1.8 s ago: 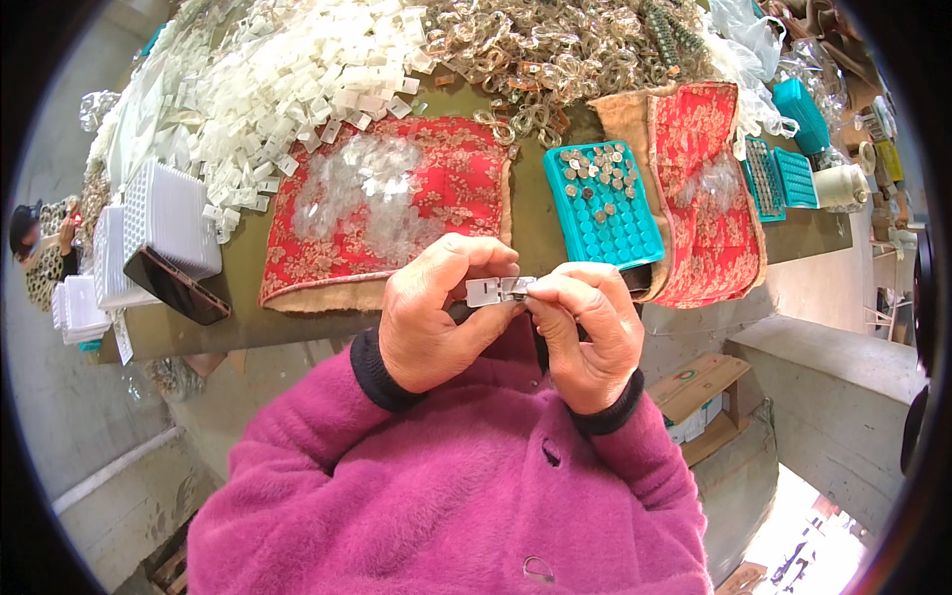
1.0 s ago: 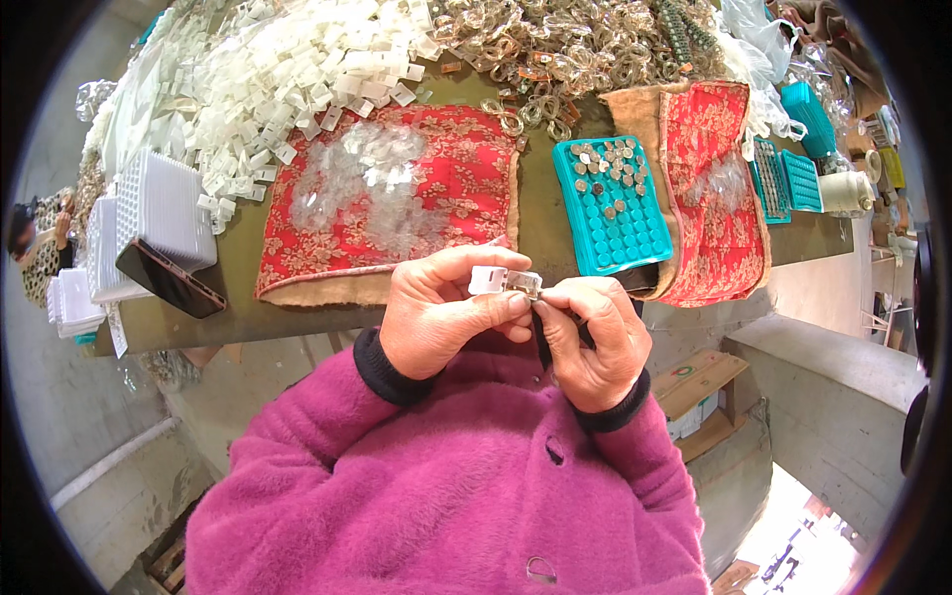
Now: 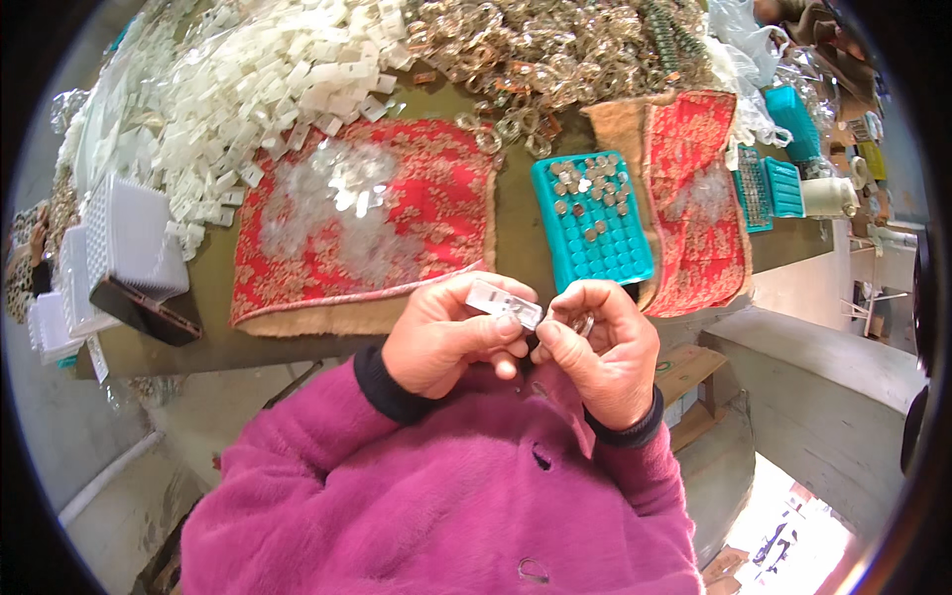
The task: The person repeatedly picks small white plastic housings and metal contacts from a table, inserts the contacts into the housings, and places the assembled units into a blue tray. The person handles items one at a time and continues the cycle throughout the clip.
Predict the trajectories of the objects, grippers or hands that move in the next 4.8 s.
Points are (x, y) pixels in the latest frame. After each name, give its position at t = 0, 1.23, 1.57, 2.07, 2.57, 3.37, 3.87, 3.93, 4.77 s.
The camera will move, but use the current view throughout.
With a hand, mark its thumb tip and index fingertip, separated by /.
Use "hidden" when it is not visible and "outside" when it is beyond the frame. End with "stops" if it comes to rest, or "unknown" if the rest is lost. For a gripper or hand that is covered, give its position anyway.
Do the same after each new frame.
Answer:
white plastic housing: (503, 303) (537, 282) (532, 290) (531, 299) (504, 264) (510, 308) (486, 326) (484, 324) (490, 342)
clear light-up chain link piece: (577, 321) (523, 304) (526, 337) (522, 350) (524, 318) (507, 331) (520, 402) stops
left hand: (508, 317)/(522, 291) (525, 326)/(536, 282) (519, 330)/(533, 298) (517, 332)/(532, 304) (496, 289)/(515, 269) (502, 343)/(514, 316) (492, 354)/(500, 318) (485, 352)/(490, 311) (483, 358)/(490, 328)
right hand: (544, 328)/(561, 299) (542, 320)/(539, 305) (541, 322)/(539, 304) (538, 338)/(527, 314) (584, 214)/(591, 204) (522, 328)/(528, 340) (501, 344)/(487, 351) (499, 340)/(487, 349) (495, 351)/(498, 361)

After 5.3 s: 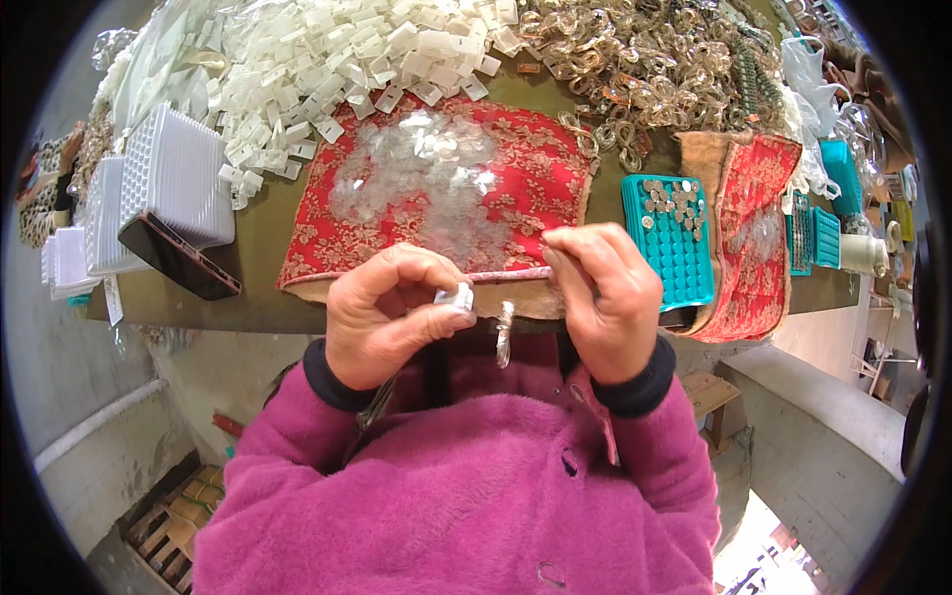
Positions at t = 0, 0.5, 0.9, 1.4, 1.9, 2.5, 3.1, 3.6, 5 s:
white plastic housing: (457, 297) (483, 300) (492, 302) (526, 297) (552, 312) (566, 327) (564, 329) (549, 334) hidden
clear light-up chain link piece: (504, 335) (494, 354) (496, 362) (478, 352) (489, 348) (508, 358) (502, 361) (487, 363) (578, 184)
left hand: (467, 322)/(462, 287) (477, 320)/(467, 271) (489, 308)/(470, 275) (508, 298)/(514, 269) (526, 303)/(547, 279) (547, 316)/(562, 300) (550, 323)/(566, 305) (537, 321)/(547, 306) (560, 197)/(567, 170)
right hand: (551, 259)/(551, 240) (536, 234)/(543, 218) (545, 227)/(547, 209) (579, 251)/(564, 249) (582, 311)/(586, 304) (581, 328)/(586, 328) (580, 329)/(589, 325) (567, 324)/(571, 319) (593, 200)/(599, 158)

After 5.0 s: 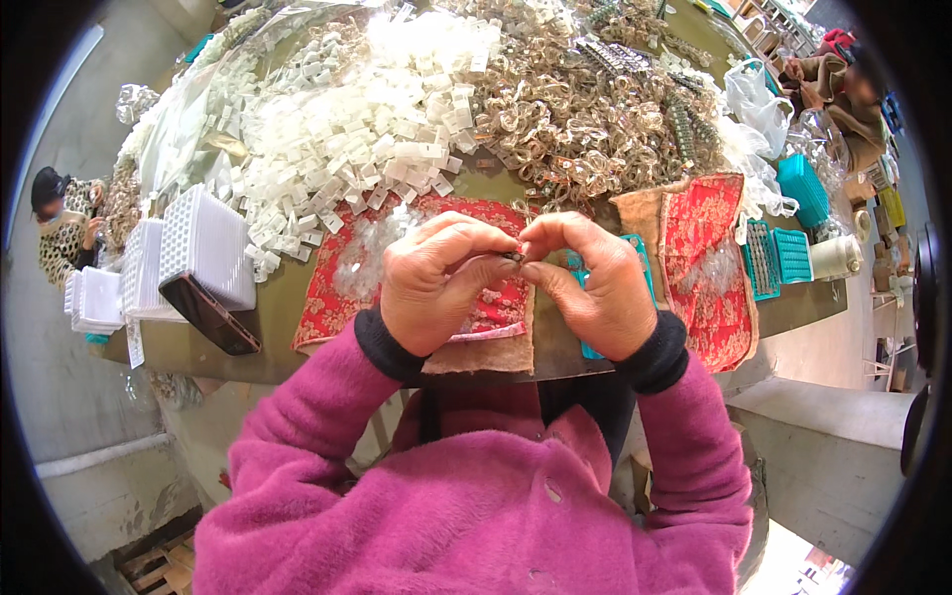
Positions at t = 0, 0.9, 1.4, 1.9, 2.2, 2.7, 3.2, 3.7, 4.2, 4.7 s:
clear light-up chain link piece: (516, 257) (608, 469) (640, 510) (739, 544) (755, 488) (722, 337) (736, 374) (584, 382) (497, 371) (525, 361)
left hand: (504, 269)/(506, 247) (568, 473)/(575, 472) (600, 512)/(617, 503) (699, 395)/(688, 391) (692, 359)/(661, 340) (652, 349)/(646, 337) (566, 422)/(567, 401) (392, 198)/(403, 192) (376, 195)/(377, 196) (375, 204)/(377, 188)
right hand: (531, 269)/(529, 235) (585, 471)/(591, 459) (614, 503)/(622, 491) (736, 530)/(746, 518) (754, 479)/(759, 464) (721, 335)/(722, 328) (736, 364)/(735, 355) (584, 391)/(591, 380) (499, 373)/(498, 368) (503, 383)/(502, 374)

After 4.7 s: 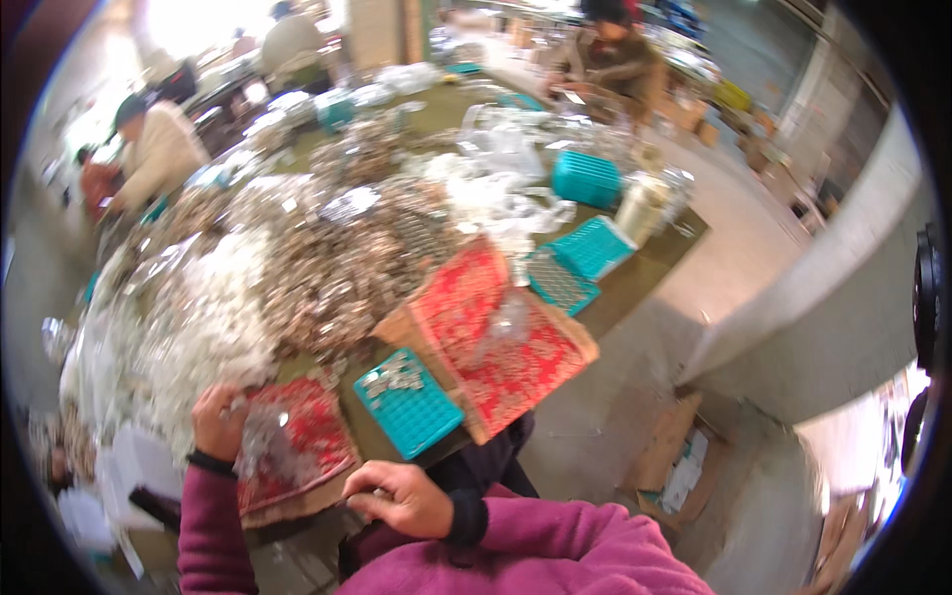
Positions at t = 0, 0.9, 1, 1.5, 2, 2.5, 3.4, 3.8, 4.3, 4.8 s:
clear light-up chain link piece: (354, 482) (378, 455) (381, 457) (388, 469) (404, 474) (403, 466) (416, 471) (413, 462) (412, 460) (399, 446)
white plastic housing: hidden (349, 459) (353, 459) (350, 467) (359, 468) (356, 464) (362, 467) (377, 479) (369, 470) (359, 453)
left hand: (240, 408)/(235, 396) (365, 468)/(352, 441) (362, 467)/(354, 443) (359, 477)/(353, 450) (369, 477)/(362, 450) (367, 474)/(362, 448) (371, 473)/(368, 451) (382, 478)/(364, 457) (377, 479)/(381, 460) (370, 461)/(373, 440)
right hand: (351, 502)/(349, 497) (365, 456)/(361, 446) (363, 456)/(359, 447) (369, 472)/(358, 462) (384, 466)/(370, 459) (390, 468)/(382, 456) (398, 469)/(391, 460) (392, 466)/(393, 457) (397, 467)/(404, 474) (398, 413)/(389, 399)

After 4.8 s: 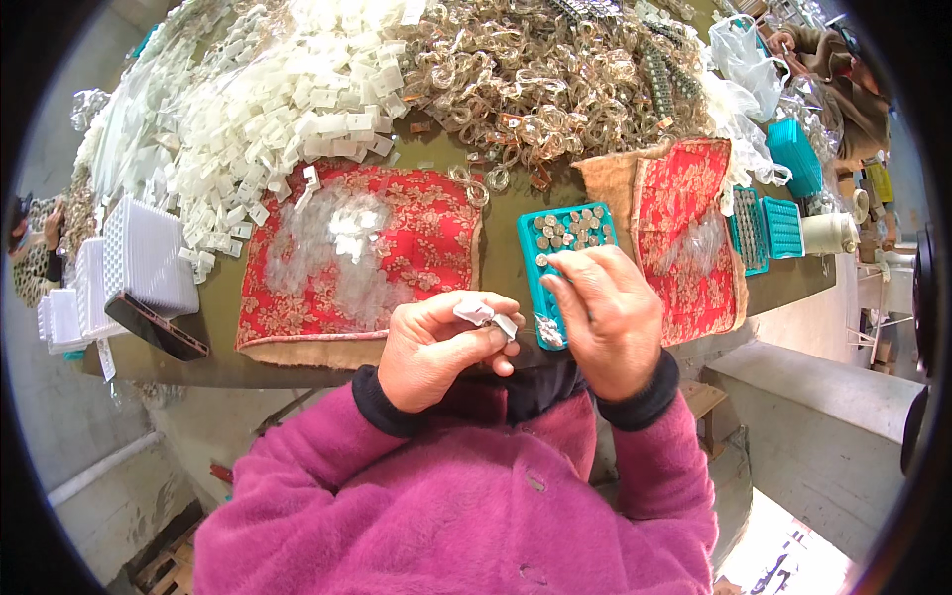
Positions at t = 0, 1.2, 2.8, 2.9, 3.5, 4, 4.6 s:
clear light-up chain link piece: (544, 330) (533, 352) (553, 370) (550, 371) (547, 341) (523, 379) (491, 444)
white plastic housing: (482, 315) (514, 294) (544, 322) (541, 317) (536, 309) (510, 349) (445, 382)
left hand: (495, 333)/(509, 305) (512, 319)/(522, 302) (535, 353)/(546, 331) (532, 346)/(543, 325) (536, 353)/(545, 309) (506, 380)/(517, 358) (440, 402)/(446, 357)
right hand: (560, 285)/(564, 264) (554, 260)/(552, 243) (594, 323)/(600, 307) (609, 303)/(616, 287) (565, 343)/(568, 344) (537, 362)/(547, 372) (466, 393)/(459, 402)

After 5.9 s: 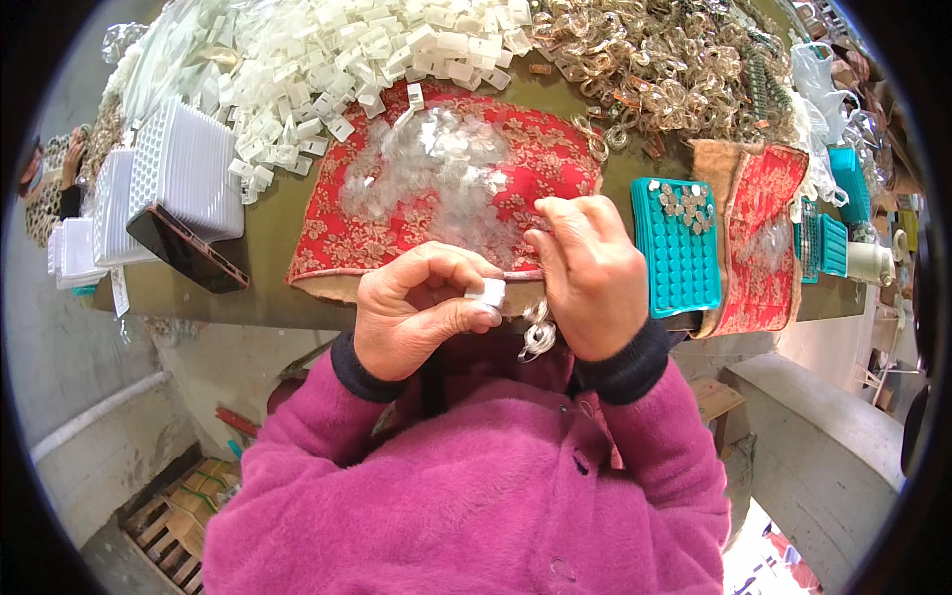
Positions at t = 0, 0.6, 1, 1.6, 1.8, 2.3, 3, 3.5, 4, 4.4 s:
clear light-up chain link piece: (537, 335) (544, 363) (511, 372) (526, 375) (527, 383) (527, 375) hidden hidden hidden hidden
white plastic housing: (489, 293) (524, 311) (551, 326) (578, 339) (584, 344) (583, 330) hidden hidden hidden hidden
clear light-up chain link piece: (591, 138) (591, 138) (591, 138) (591, 138) (591, 138) (591, 138) (591, 138) (590, 127) (594, 324) (577, 314)
left hand: (484, 312)/(478, 279) (510, 323)/(499, 273) (530, 327)/(545, 292) (560, 328)/(578, 306) (569, 336)/(587, 318) (569, 324)/(588, 303) outside (561, 123)/(557, 116) (576, 341)/(583, 329) (567, 315)/(566, 296)
right hand: (545, 238)/(545, 215) (565, 290)/(569, 274) (566, 326)/(583, 315) (588, 335)/(602, 330) (589, 342)/(605, 338) (588, 338)/(606, 311) (549, 312)/(551, 304) (545, 318)/(545, 302) (581, 288)/(572, 251) (574, 328)/(604, 271)

